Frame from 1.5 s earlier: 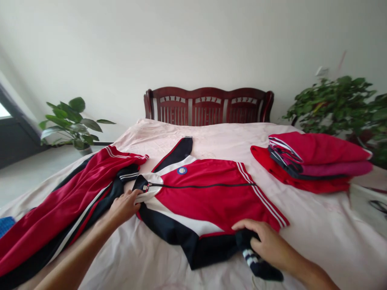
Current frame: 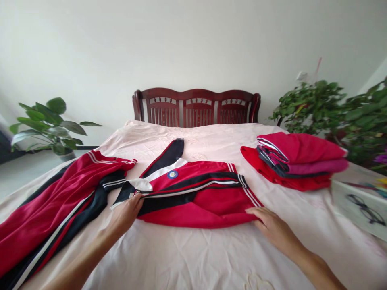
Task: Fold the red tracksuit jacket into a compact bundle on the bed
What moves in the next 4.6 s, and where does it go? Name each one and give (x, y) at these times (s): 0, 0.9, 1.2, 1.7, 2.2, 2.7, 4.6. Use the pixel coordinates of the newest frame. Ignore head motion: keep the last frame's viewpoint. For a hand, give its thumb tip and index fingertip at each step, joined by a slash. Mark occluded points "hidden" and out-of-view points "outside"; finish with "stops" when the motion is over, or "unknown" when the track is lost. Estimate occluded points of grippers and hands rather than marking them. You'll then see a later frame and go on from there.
red, navy and white tracksuit jacket: (190, 195) (189, 189) (192, 187) (190, 189) (192, 190) (194, 192) (188, 200)
left hand: (142, 198)/(143, 200) (142, 193)/(142, 192) (136, 188)/(136, 188) (129, 193)/(131, 193) (142, 198)/(148, 193) (164, 212)/(167, 196) (130, 214)/(143, 205)
right hand: (257, 218)/(245, 211) (239, 176)/(230, 174) (260, 158)/(252, 151) (263, 195)/(255, 191) (249, 188)/(241, 180) (229, 202)/(224, 191) (263, 193)/(258, 198)

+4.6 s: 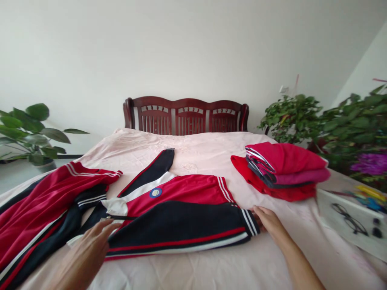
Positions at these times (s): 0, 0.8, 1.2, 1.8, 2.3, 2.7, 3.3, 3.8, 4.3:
red, navy and white tracksuit jacket: (175, 216) (174, 216) (173, 217) (175, 209) (176, 209) (172, 215) (170, 214) (167, 216) (168, 213)
left hand: (106, 238)/(123, 225) (159, 225)/(157, 208) (157, 227)/(156, 210) (141, 183)/(140, 179) (142, 176)/(138, 178) (132, 195)/(132, 197) (138, 183)/(142, 187) (134, 192)/(137, 194) (130, 200)/(134, 200)
right hand: (253, 205)/(248, 210) (241, 206)/(241, 204) (222, 217)/(219, 203) (206, 178)/(203, 174) (203, 177)/(200, 177) (208, 197)/(209, 198) (174, 174)/(175, 172) (164, 166)/(164, 166) (176, 157)/(174, 157)

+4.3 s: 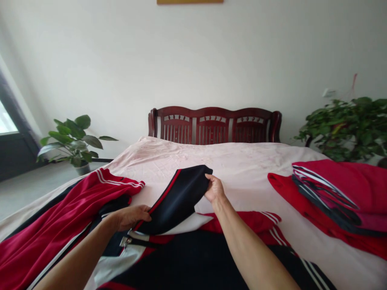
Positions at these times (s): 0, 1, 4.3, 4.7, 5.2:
red, navy and white tracksuit jacket: (197, 248) (202, 261) (208, 236) (210, 235) (207, 240)
left hand: (153, 223)/(157, 223) (156, 227)/(150, 229) (153, 202)/(153, 199) (174, 232)/(172, 221) (176, 254)/(173, 264)
right hand: (204, 173)/(201, 173) (262, 217)/(257, 204) (254, 204)/(260, 199) (201, 232)/(192, 223) (198, 232)/(190, 223)

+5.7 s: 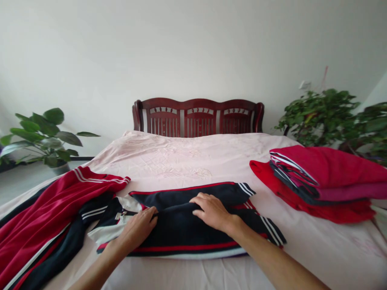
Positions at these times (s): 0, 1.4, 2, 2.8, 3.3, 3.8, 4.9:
left hand: (154, 216)/(157, 217) (138, 235)/(138, 217) (104, 240)/(114, 230) (110, 248)/(122, 239) (108, 247)/(120, 241) (192, 221)/(193, 210) (191, 223)/(190, 211)
right hand: (194, 211)/(191, 203) (206, 221)/(205, 205) (206, 220)/(205, 204) (206, 223)/(205, 206) (256, 217)/(252, 206) (265, 221)/(261, 213) (254, 195)/(245, 194)

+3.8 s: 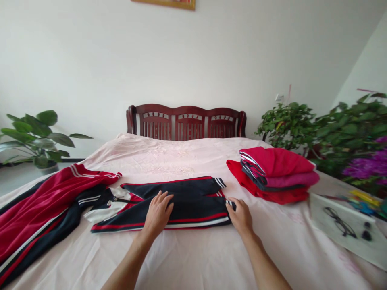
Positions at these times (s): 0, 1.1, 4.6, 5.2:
red, navy and white tracksuit jacket: (172, 204) (174, 204) (149, 205) (150, 205)
right hand: (229, 203)/(228, 198) (224, 185)/(218, 185) (151, 168)/(150, 169) (162, 202)/(164, 192)

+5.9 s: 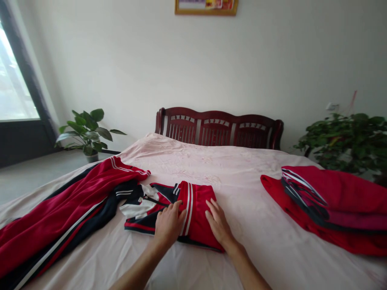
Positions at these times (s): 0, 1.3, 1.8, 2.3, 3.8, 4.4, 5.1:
red, navy and white tracksuit jacket: (181, 211) (177, 210) (219, 219) (184, 211) (186, 212) stops
left hand: (183, 210)/(183, 203) (192, 209)/(189, 198) (230, 207)/(223, 196) (169, 186)/(181, 195) (182, 254)/(190, 253) (163, 215)/(165, 206) (162, 217)/(165, 207)

